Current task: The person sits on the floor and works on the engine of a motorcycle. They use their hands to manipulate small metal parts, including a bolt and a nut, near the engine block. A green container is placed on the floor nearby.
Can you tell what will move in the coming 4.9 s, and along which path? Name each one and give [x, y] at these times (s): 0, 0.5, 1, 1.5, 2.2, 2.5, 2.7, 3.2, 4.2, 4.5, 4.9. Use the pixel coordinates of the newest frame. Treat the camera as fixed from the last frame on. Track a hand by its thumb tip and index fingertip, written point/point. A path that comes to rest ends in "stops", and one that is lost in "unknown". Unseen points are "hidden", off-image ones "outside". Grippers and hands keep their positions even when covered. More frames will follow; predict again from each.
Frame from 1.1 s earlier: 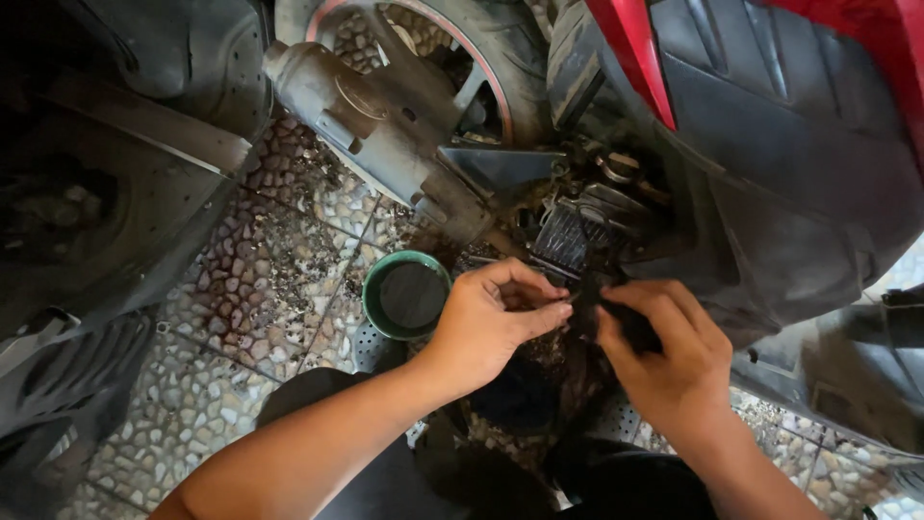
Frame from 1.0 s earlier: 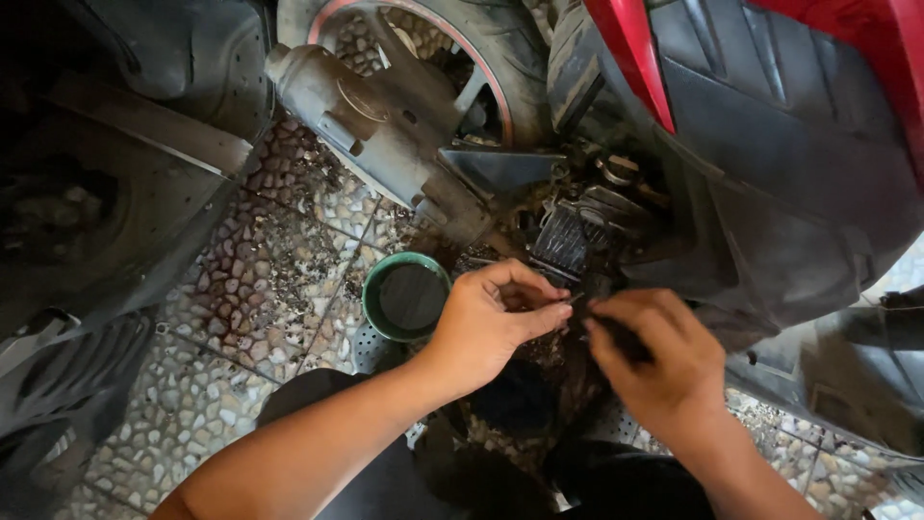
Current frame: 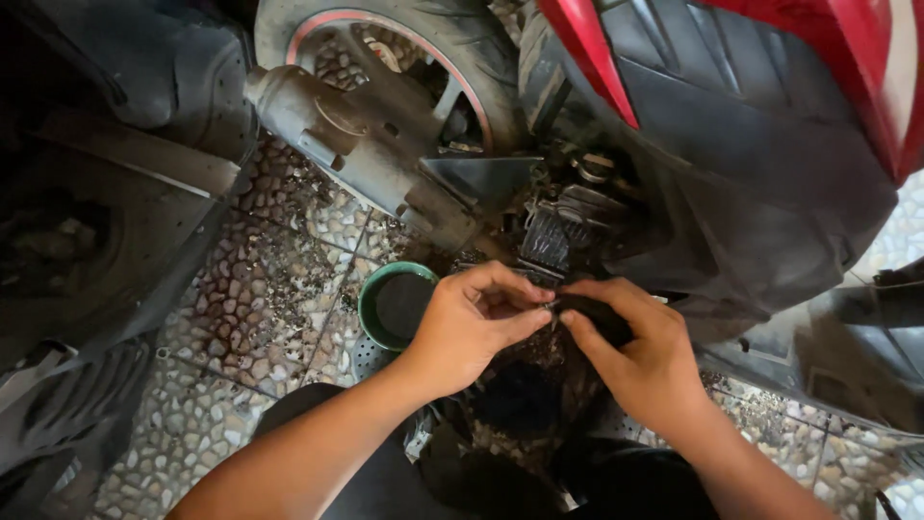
small metal bolt: [554, 306] [560, 309] [558, 306] [558, 303] [552, 292] [554, 294] [554, 290] [556, 290] [565, 307] [557, 301] [551, 285]
left hand: [540, 316]/[533, 298] [550, 320]/[550, 303] [548, 316]/[549, 296] [546, 308]/[549, 296] [542, 300]/[544, 282] [546, 302]/[547, 283] [541, 295]/[542, 279] [540, 293]/[545, 278] [554, 311]/[555, 297] [549, 308]/[552, 294] [538, 287]/[543, 274]
right hand: [569, 318]/[574, 289] [573, 322]/[582, 299] [571, 319]/[578, 296] [568, 320]/[577, 296] [581, 310]/[590, 288] [588, 307]/[583, 282] [576, 319]/[570, 293] [591, 300]/[593, 279] [589, 300]/[589, 282] [575, 307]/[574, 289] [587, 291]/[580, 276]

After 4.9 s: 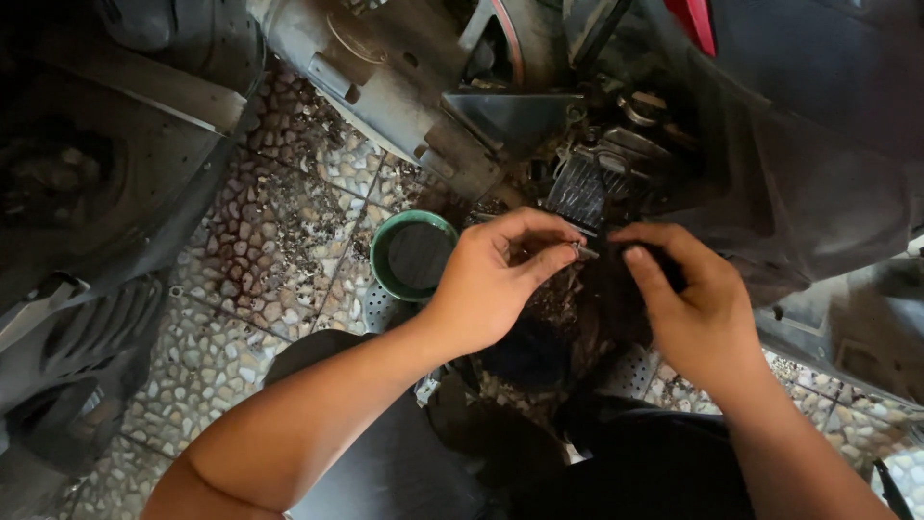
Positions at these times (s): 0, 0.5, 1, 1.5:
small metal bolt: [585, 250] [581, 238] [560, 225] hidden
black plastic engine part: [638, 272] [622, 284] [659, 267] [644, 263]
left hand: [570, 252]/[577, 237] [567, 246]/[563, 234] [549, 219]/[543, 214] [535, 303]/[540, 288]
right hand: [626, 259]/[618, 241] [600, 285]/[600, 252] [679, 252]/[669, 232] [666, 242]/[661, 224]

